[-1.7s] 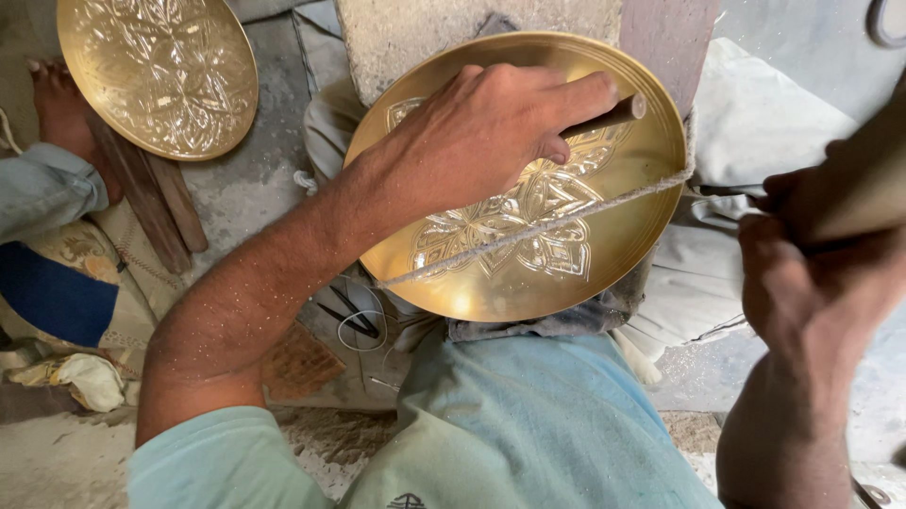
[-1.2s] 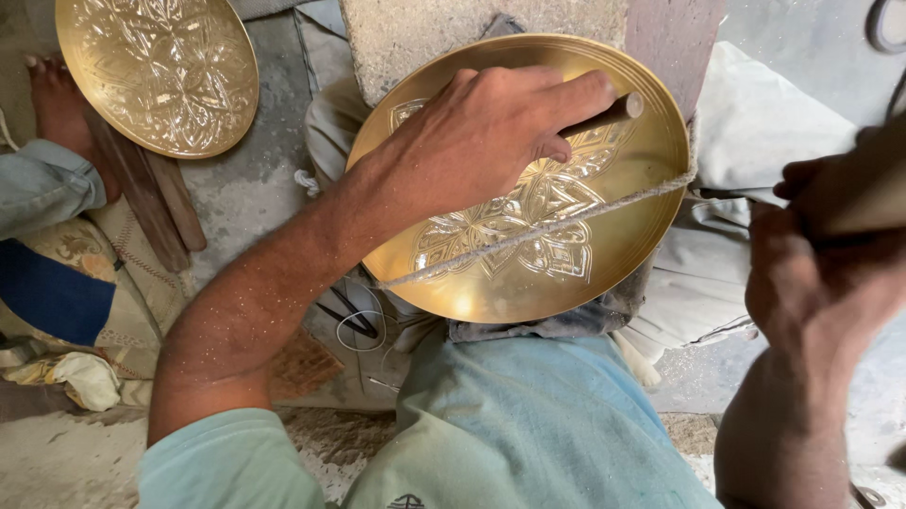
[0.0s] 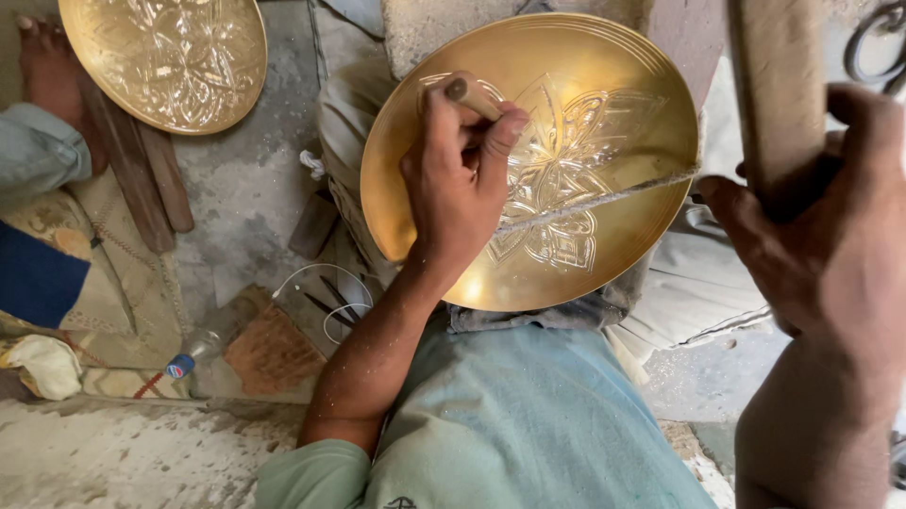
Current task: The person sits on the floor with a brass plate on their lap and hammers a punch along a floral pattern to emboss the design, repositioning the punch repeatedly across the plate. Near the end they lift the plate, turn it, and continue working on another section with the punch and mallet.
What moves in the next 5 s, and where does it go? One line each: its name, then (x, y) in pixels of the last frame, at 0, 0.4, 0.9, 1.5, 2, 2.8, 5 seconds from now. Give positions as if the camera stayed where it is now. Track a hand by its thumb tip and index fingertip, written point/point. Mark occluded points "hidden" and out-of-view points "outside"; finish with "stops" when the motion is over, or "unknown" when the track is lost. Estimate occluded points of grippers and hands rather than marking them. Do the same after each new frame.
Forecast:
metal punch: (486, 106) (496, 99) (511, 117) (512, 119) (512, 120) hidden hidden
wooden mallet bar: (781, 99) (718, 62) (587, 61) (572, 66) (573, 65) (559, 71) (547, 77)
left hand: (517, 115)/(480, 83) (524, 113)/(497, 81) (537, 121)/(512, 124) (527, 124)/(511, 117) (536, 124)/(510, 130) (532, 124)/(514, 128) (513, 143)/(495, 146)
right hand: (717, 194)/(818, 115) (761, 142)/(816, 15) (755, 109)/outside (722, 123)/(687, 29) (740, 103)/(696, 1) (710, 107)/(648, 4) (675, 91)/outside

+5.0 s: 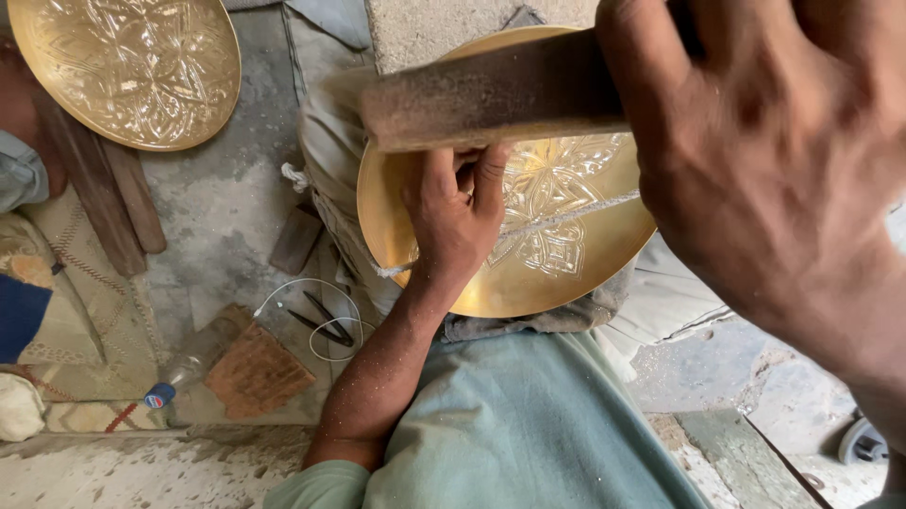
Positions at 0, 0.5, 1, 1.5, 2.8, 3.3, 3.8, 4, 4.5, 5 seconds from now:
metal punch: hidden (500, 97) (571, 104) (554, 114) (544, 108) (536, 104) (518, 101) (520, 100) (520, 102) (520, 112)
wooden mallet bar: (538, 88) (750, 86) (812, 129) (703, 115) (827, 110) (763, 90) (735, 60) (784, 65) (775, 57) (669, 72)
left hand: (497, 151)/(479, 154) (526, 117)/(495, 66) (557, 135)/(585, 76) (541, 137)/(576, 82) (512, 128)/(551, 94) (531, 138)/(530, 94) (530, 129)/(525, 82) (532, 129)/(522, 88) (530, 128)/(519, 95) (534, 130)/(530, 68)
right hand: (660, 98)/outside (728, 155)/(781, 120) (763, 216)/(813, 161) (801, 145)/(794, 93) (780, 149)/(791, 72) (784, 136)/(800, 62) (790, 118)/(765, 40) (774, 123)/(761, 39) (777, 120)/(771, 39) (765, 114)/(760, 40)

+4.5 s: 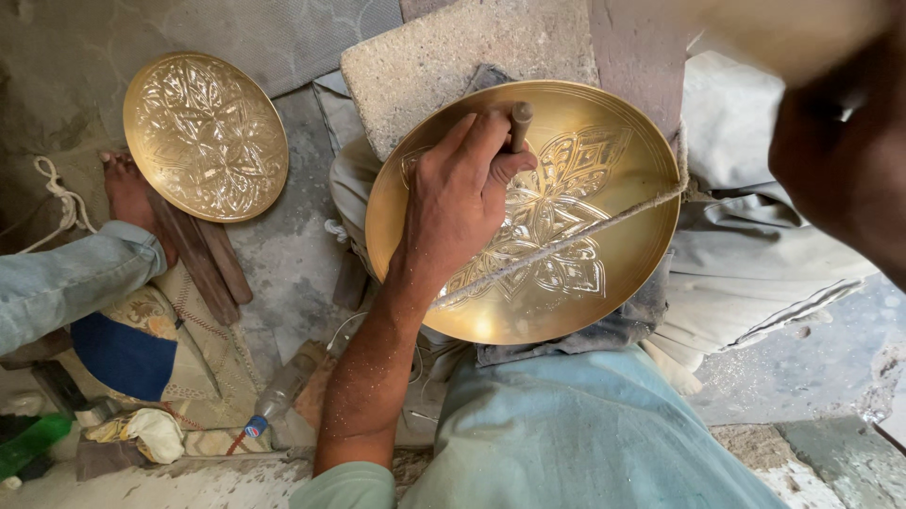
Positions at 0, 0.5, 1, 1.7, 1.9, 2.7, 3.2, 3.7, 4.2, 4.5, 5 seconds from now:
metal punch: (518, 133) (519, 143) (519, 133) (520, 131) (521, 131) (523, 133) (513, 129) (513, 133) (508, 136) (428, 219) (358, 287)
wooden mallet bar: (793, 31) (674, 69) (851, 24) (791, 12) outside (794, 0) (712, 22) outside (763, 4) (840, 22) (847, 240)
left hand: (533, 154)/(516, 127) (537, 156)/(520, 101) (537, 152)/(516, 120) (541, 152)/(518, 112) (539, 147)/(518, 115) (545, 148)/(517, 119) (541, 143)/(508, 118) (538, 148)/(508, 121) (534, 149)/(507, 136) (463, 211)/(443, 209) (393, 281)/(367, 275)
right hand: (812, 95)/(782, 14) (796, 92)/(768, 18) (804, 90)/(778, 19) (809, 85)/(784, 20) (810, 82)/(788, 18) (820, 82)/(805, 20) (819, 80)/(807, 26) (819, 82)/(813, 31) (809, 94)/(808, 49) (899, 123)/(899, 100) (779, 247)/(810, 234)

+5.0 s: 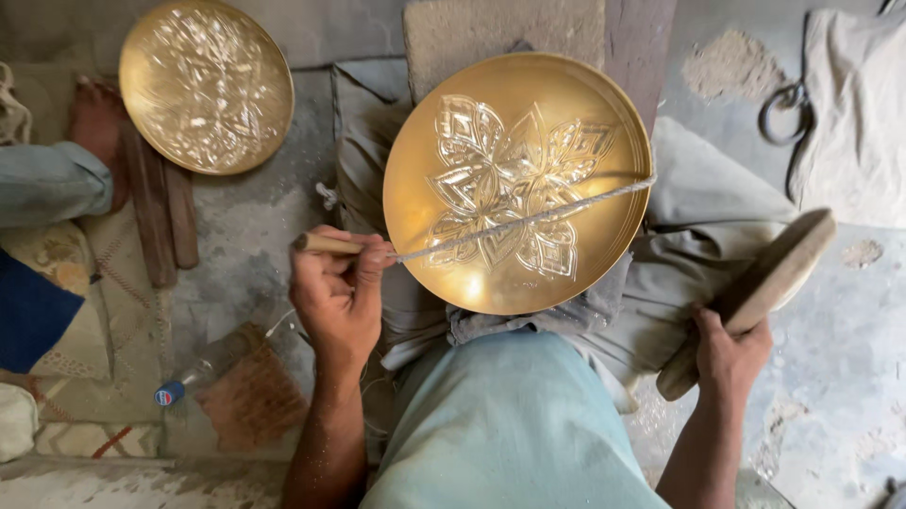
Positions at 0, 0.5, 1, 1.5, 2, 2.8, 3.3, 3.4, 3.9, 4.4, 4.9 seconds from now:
metal punch: (340, 246) (357, 218) (446, 152) (533, 123) (530, 134) (532, 135) (529, 137) (531, 135) (553, 127) (554, 127) (336, 202)
wooden mallet bar: (750, 300) (724, 284) (699, 288) (704, 161) (714, 101) (745, 119) (750, 115) (730, 105) (787, 120) (709, 143) (662, 236)
left hand: (376, 247)/(351, 238) (392, 234)/(381, 214) (463, 179)/(456, 161) (529, 157)/(526, 122) (524, 169)/(532, 126) (530, 164)/(531, 127) (525, 167)/(530, 128) (526, 167)/(534, 128) (548, 163)/(547, 120) (556, 154)/(556, 111) (359, 213)/(346, 205)
right hand: (701, 299)/(723, 294) (681, 278)/(711, 268) (661, 288)/(688, 286) (672, 229)/(722, 186) (701, 169)/(718, 117) (707, 170)/(744, 121) (708, 161)/(744, 88) (711, 173)/(728, 99) (728, 168)/(758, 122) (753, 183)/(768, 137) (599, 268)/(634, 241)

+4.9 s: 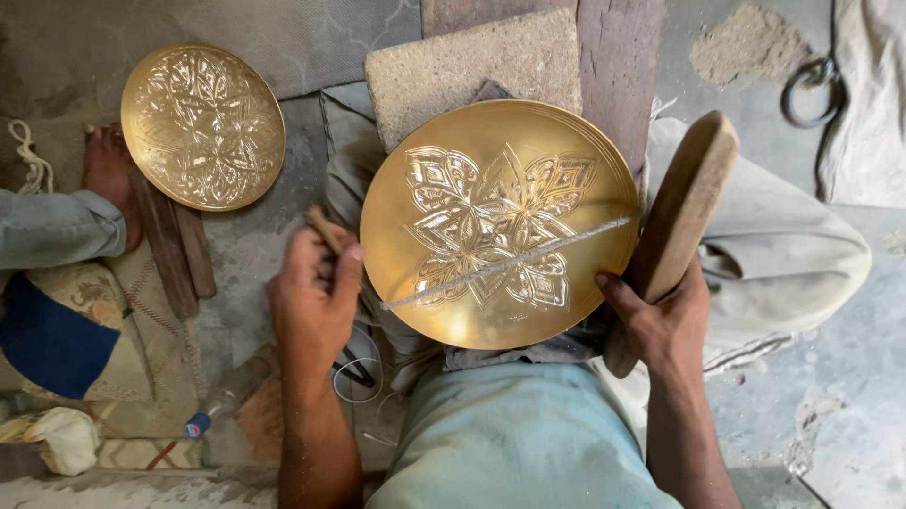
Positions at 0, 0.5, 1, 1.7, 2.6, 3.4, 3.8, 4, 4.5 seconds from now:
engraved brass plate: (500, 225) (520, 228) stops
metal punch: (331, 235) (381, 241) (466, 157) (544, 133) (524, 14) (563, 137) (567, 138) (561, 138) (554, 148)
wooden mallet bar: (672, 240) (705, 207) (764, 211) (722, 105) (673, 217) (812, 188) (870, 97) (737, 135) (707, 144)
beige stone slab: (473, 68) (473, 68) (473, 68) (473, 68) (526, 96) (520, 88) stops
left hand: (354, 244)/(341, 236) (401, 251)/(385, 245) (495, 179)/(476, 150) (546, 162)/(541, 123) (549, 10)/(527, 16) (563, 167)/(558, 127) (558, 168)/(569, 118) (558, 171)/(564, 123) (553, 176)/(555, 139)
right hand: (606, 277)/(643, 245) (642, 248)/(675, 228) (688, 249)/(723, 225) (667, 174)/(715, 140) (647, 247)/(658, 188) (733, 257)/(785, 219) (757, 186)/(820, 132) (808, 171)/(806, 107) (798, 172)/(790, 131)

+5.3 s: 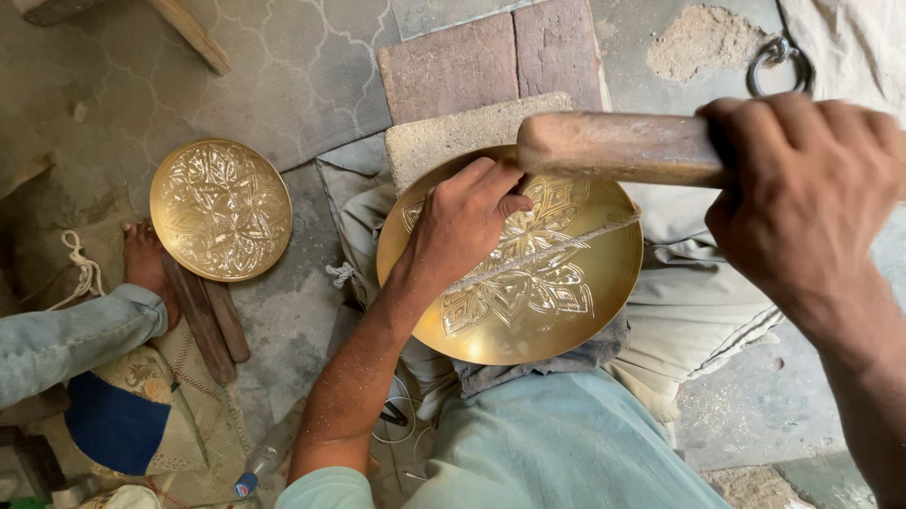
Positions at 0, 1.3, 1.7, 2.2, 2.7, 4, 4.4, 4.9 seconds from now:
metal punch: (521, 182) (516, 173) (513, 169) (508, 176) (514, 167) (503, 170) stops
wooden mallet bar: (658, 150) (671, 109) (731, 87) (642, 131) (768, 68) (643, 115) (773, 62) (729, 57)
left hand: (531, 199)/(524, 161) (526, 197)/(516, 158) (522, 194)/(513, 158) (517, 193)/(508, 157) (520, 191)/(513, 150) (516, 188)/(501, 155) (516, 186)/(500, 152) (514, 185)/(502, 147)
right hand: (740, 154)/(756, 102) (746, 137)/(735, 77) (712, 131)/(727, 74) (727, 121)/(713, 105) (730, 120)/(770, 60) (728, 110)/(722, 68) (709, 120)/(739, 56) (703, 127)/(740, 64)

